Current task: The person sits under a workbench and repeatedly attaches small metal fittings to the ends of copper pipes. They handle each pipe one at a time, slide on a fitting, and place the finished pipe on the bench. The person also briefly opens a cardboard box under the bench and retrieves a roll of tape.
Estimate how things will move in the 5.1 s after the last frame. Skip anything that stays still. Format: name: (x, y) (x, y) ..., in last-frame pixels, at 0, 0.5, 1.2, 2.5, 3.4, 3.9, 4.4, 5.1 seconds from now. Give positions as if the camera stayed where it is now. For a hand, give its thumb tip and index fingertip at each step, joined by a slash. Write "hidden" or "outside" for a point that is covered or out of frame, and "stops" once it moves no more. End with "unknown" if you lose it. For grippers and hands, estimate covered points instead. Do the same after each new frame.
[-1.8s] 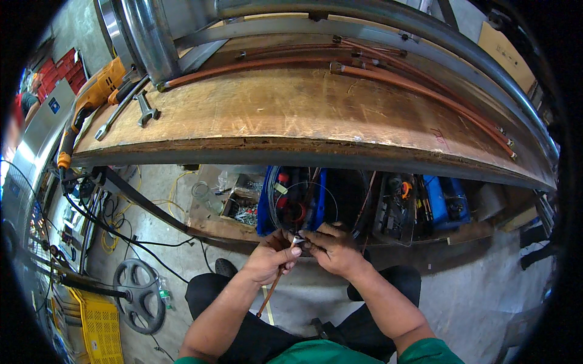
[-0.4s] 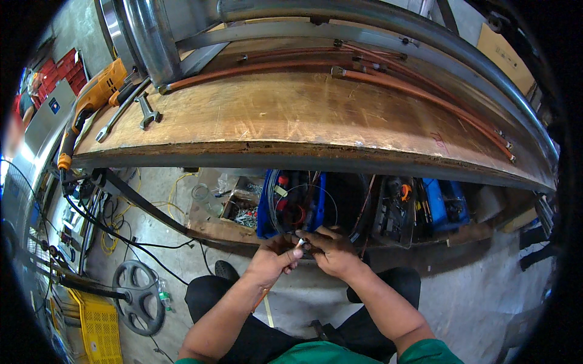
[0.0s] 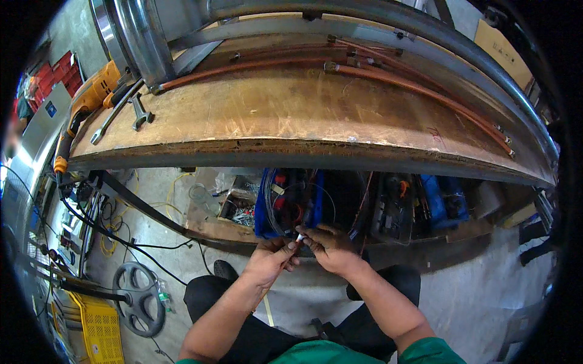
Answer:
thin copper pipe with end nut: (272, 282) (277, 280) (279, 279) (282, 283) (282, 282) (286, 295) (290, 281) (288, 287)
left hand: (295, 245)/(295, 244) (295, 244)/(297, 245) (294, 244)/(299, 249) (293, 245)/(298, 246) (289, 239)/(296, 244) (308, 236)/(311, 241) (304, 229)/(307, 235) (303, 228)/(303, 226)
right hand: (305, 244)/(298, 230) (305, 240)/(299, 227) (304, 242)/(299, 229) (309, 249)/(297, 231) (303, 247)/(297, 237) (324, 240)/(323, 235) (319, 228)/(316, 224) (310, 226)/(307, 220)

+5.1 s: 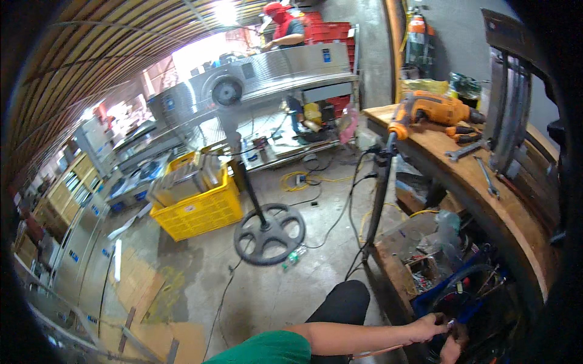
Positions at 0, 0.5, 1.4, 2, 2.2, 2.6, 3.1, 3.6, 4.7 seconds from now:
thin copper pipe with end nut: (394, 349) hidden hidden hidden hidden hidden hidden hidden (383, 342)
left hand: (451, 324)/(448, 324) (442, 311)/(436, 321) (440, 314)/(435, 320) (439, 316)/(433, 321) (438, 313)/(431, 321) (439, 319)/(433, 321) (435, 319)/(430, 317) (433, 313)/(427, 311) (417, 293)/(418, 300)
right hand: (452, 327)/(453, 322) (445, 317)/(445, 310) (439, 321)/(445, 311) (434, 327)/(440, 313) (432, 326)/(438, 312) (433, 324)/(435, 312) (434, 322)/(430, 323) (430, 324)/(428, 331) (380, 343)/(373, 345)

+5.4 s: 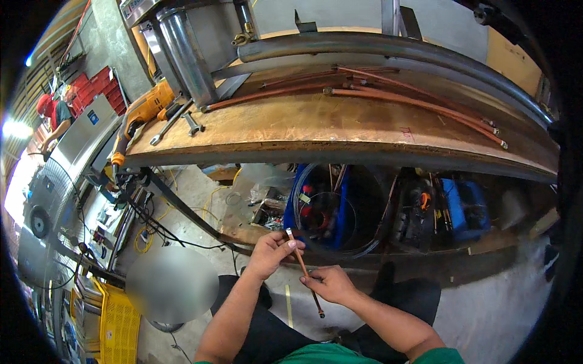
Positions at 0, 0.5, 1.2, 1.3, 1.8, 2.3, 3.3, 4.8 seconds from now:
thin copper pipe with end nut: (306, 274) (285, 270) (285, 273) (287, 272) (282, 274) (289, 266) (335, 269) (380, 263)
white thread seal tape roll: hidden (324, 266) (290, 188) (275, 116) (286, 104) stops
left hand: (294, 241)/(297, 239) (279, 226)/(284, 225) (294, 221)/(300, 226) (294, 222)/(300, 225) (294, 228)/(299, 233) (282, 225)/(290, 226) (333, 265)/(341, 274) (377, 274)/(374, 285)
right hand: (303, 280)/(310, 282) (315, 267)/(321, 265) (307, 217)/(278, 159) (279, 138)/(254, 84) (277, 144)/(287, 92) (307, 262)/(311, 243) (343, 243)/(348, 247) (400, 223)/(393, 223)

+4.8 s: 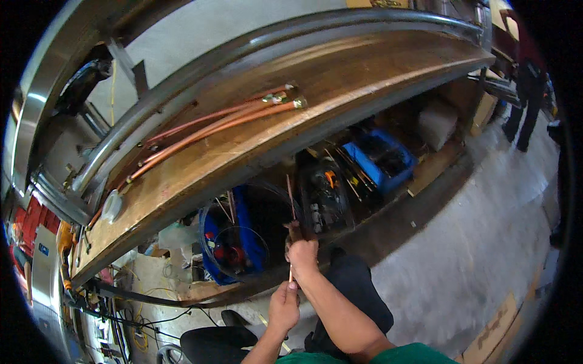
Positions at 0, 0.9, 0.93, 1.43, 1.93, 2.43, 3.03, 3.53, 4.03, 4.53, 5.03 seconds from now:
thin copper pipe with end nut: (291, 271) (187, 146) (189, 146) (209, 126) hidden hidden hidden hidden hidden hidden hidden
thin copper pipe with end nut: (291, 200) (291, 200) (291, 200) (291, 200) (291, 200) (302, 219) (305, 193) (290, 191) (269, 233) (243, 285) (238, 288)
left hand: (293, 283)/(299, 293) (168, 180)/(165, 172) (167, 179)/(163, 172) (186, 152)/(185, 141) (228, 299)/(223, 293) (229, 295)/(227, 295) (245, 295)/(246, 291) (239, 298)/(237, 299) (237, 297)/(236, 293) (234, 274)/(233, 267) (210, 270)/(211, 268)
right hand: (291, 226)/(285, 229) (283, 229)/(273, 232) (280, 231)/(270, 234) (267, 241)/(267, 240) (299, 213)/(299, 210) (294, 226)/(296, 222) (293, 207)/(297, 204) (284, 194)/(285, 187) (278, 203)/(278, 194) (243, 294)/(240, 289) (240, 303)/(238, 298)

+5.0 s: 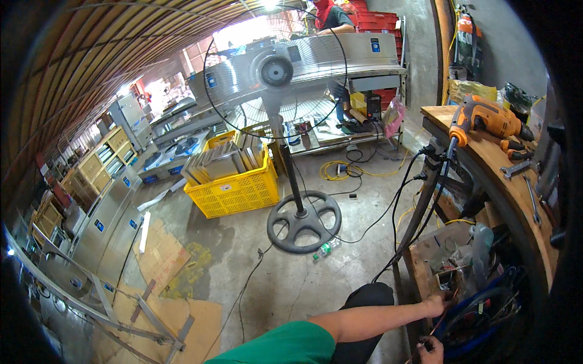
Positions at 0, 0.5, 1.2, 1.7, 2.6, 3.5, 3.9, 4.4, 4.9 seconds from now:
white thread seal tape roll: hidden hidden hidden hidden (473, 363) (446, 363) (445, 362) outside (448, 363)
thin copper pipe with end nut: (431, 335) (431, 339) (424, 336) (427, 321) (446, 337) (459, 341) (457, 340) (444, 337) hidden
left hand: (454, 306)/(452, 300) (454, 308)/(449, 302) (435, 314)/(440, 301) (456, 293)/(450, 296) (466, 327)/(454, 333) (448, 346)/(448, 344) (446, 344)/(446, 342) (446, 333)/(450, 325) (448, 345)/(454, 342)
right hand: (419, 345)/(423, 339) (419, 348)/(422, 344) (406, 355)/(414, 345) unknown

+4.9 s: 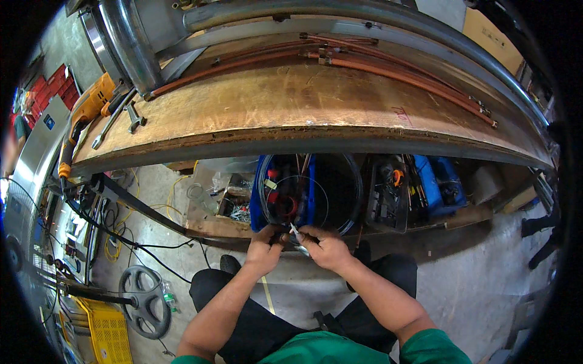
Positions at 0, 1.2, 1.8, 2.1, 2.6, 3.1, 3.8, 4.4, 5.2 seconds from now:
white thread seal tape roll: (304, 247) (302, 245) hidden hidden hidden (298, 237) (298, 237) (298, 238) (295, 244)
thin copper pipe with end nut: hidden (275, 243) (274, 240) (271, 241) (272, 241) (266, 249) (261, 259) (272, 260) (269, 263)
left hand: (284, 238)/(286, 229) (287, 242)/(290, 230) (281, 239)/(285, 230) (278, 238)/(282, 234) (279, 235)/(281, 235) (276, 229)/(281, 232) (278, 232)/(280, 233) (255, 219)/(273, 221) (277, 239)/(275, 231)
right hand: (299, 238)/(298, 232) (298, 238)/(296, 234) (295, 238)/(298, 235) (293, 238)/(296, 231) (289, 240)/(292, 232) (290, 243)/(291, 227) (291, 242)/(285, 228) (293, 242)/(290, 234) (291, 247)/(290, 240)

